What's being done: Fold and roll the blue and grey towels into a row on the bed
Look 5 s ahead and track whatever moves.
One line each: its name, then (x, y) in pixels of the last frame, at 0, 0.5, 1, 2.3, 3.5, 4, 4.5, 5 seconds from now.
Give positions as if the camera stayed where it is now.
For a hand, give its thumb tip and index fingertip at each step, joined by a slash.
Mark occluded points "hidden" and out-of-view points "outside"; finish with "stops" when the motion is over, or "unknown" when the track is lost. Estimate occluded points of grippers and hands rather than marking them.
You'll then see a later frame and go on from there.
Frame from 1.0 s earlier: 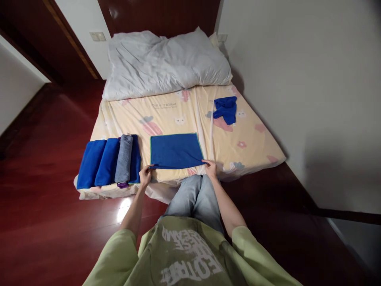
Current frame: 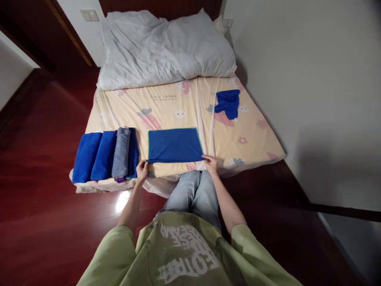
blue towel with green trim: (175, 145) (175, 145) (175, 143) (176, 143) (175, 143) (175, 147) (176, 157) (176, 154)
left hand: (148, 162)/(148, 161) (147, 160)/(148, 160) (147, 157)/(147, 156) (148, 155)/(147, 154) (154, 160)/(158, 153) (150, 164)/(157, 157) (147, 176)/(153, 167) (147, 168)/(148, 166)
right hand: (205, 161)/(201, 156) (202, 157)/(201, 155) (203, 150)/(203, 151) (204, 147)/(203, 149) (200, 155)/(195, 149) (205, 158)/(198, 153) (206, 168)/(200, 162) (205, 160)/(204, 159)

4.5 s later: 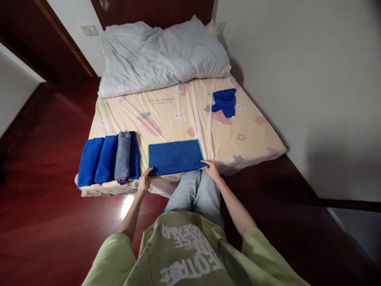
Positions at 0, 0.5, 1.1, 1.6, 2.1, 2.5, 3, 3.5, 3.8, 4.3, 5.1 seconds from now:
left hand: (148, 177)/(154, 168) (148, 169)/(149, 166) (149, 161)/(148, 160) (149, 161)/(148, 160) (149, 164)/(151, 160) (153, 169)/(154, 160) (149, 164)/(150, 159) (147, 162)/(147, 162) (146, 162)/(146, 161) (148, 162)/(146, 159) (153, 165)/(155, 159)
right hand: (206, 166)/(199, 161) (205, 158)/(204, 157) (203, 153)/(202, 154) (202, 153)/(203, 154) (204, 156)/(201, 152) (203, 162)/(196, 155) (203, 157)/(199, 153) (203, 152)/(203, 153) (203, 153)/(203, 153) (202, 153)/(203, 154) (203, 157)/(197, 155)

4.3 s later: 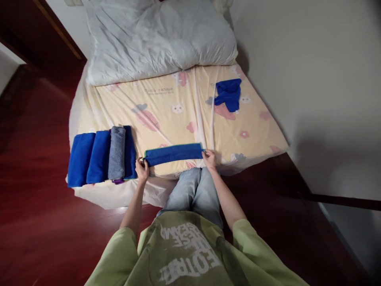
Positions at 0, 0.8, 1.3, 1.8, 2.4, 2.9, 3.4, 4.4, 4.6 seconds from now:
blue towel with green trim: (174, 153) (173, 153) (173, 153) (173, 150) (173, 147) (173, 146) (174, 147) (105, 160) (99, 164)
left hand: (145, 160)/(142, 157) (150, 164)/(152, 158) (146, 167)/(149, 157) (145, 157)/(145, 154) (145, 151)/(143, 149) (146, 149)/(144, 148) (154, 156)/(155, 150) (104, 198)/(106, 188) (105, 193)/(110, 183)
right hand: (203, 152)/(203, 152) (203, 156)/(198, 154) (202, 159)/(198, 151) (202, 150)/(200, 148) (199, 143)/(200, 145) (199, 142)/(200, 143) (196, 150)/(193, 146) (117, 127)/(114, 129) (112, 139)/(109, 140)

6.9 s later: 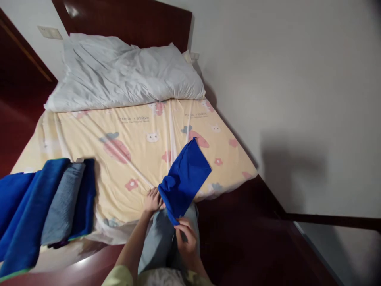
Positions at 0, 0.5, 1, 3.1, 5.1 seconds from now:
plain blue towel: (185, 178) (182, 203) (174, 214) (166, 232) (167, 164)
left hand: (162, 197)/(163, 193) (141, 244)/(144, 241) (153, 222)/(153, 223) outside (80, 203)/(91, 193)
right hand: (180, 230)/(173, 228) (163, 284)/outside outside (273, 218)/(268, 206) (229, 177)/(224, 174)

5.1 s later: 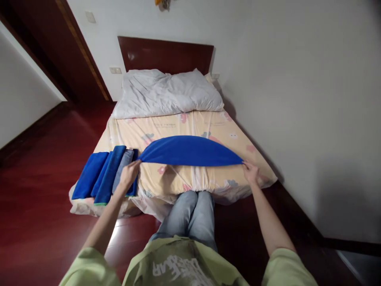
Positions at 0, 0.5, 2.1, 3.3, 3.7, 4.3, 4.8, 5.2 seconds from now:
plain blue towel: (190, 151) (185, 169) (183, 163) (184, 165) stops
left hand: (138, 166)/(143, 162) (139, 188)/(141, 186) (153, 149)/(151, 146) (182, 222)/(182, 207) (178, 181)/(181, 185) (183, 150)/(182, 149) (183, 146)/(183, 146) (183, 145)/(183, 143)
right hand: (241, 166)/(237, 164) (236, 183)/(234, 182) (217, 148)/(221, 145) (191, 185)/(190, 184) (186, 181)/(186, 181) (187, 181)/(186, 182) (189, 181)/(186, 184) (190, 184)/(188, 186)

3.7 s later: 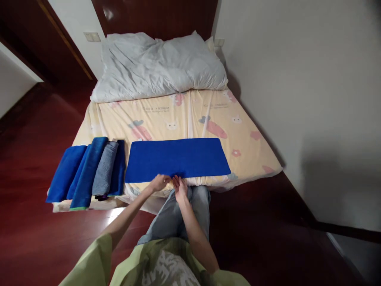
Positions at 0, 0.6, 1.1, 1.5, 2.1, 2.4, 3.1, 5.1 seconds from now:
plain blue towel: (177, 159) (178, 158) (179, 158) (179, 159) (173, 155) (167, 156) (160, 197) (159, 166)
left hand: (169, 179)/(173, 182) (176, 141)/(175, 139) (176, 136)/(176, 135) (175, 135)/(176, 132) (137, 116)/(139, 113) (102, 108)/(107, 99) (82, 176)/(97, 160) (134, 191)/(133, 190)
right hand: (179, 177)/(179, 177) (180, 177)/(179, 178) (181, 178)/(179, 180) (183, 181)/(180, 184) (223, 165)/(222, 170) (246, 133)/(241, 144) (236, 185)/(242, 188) (184, 184)/(186, 186)

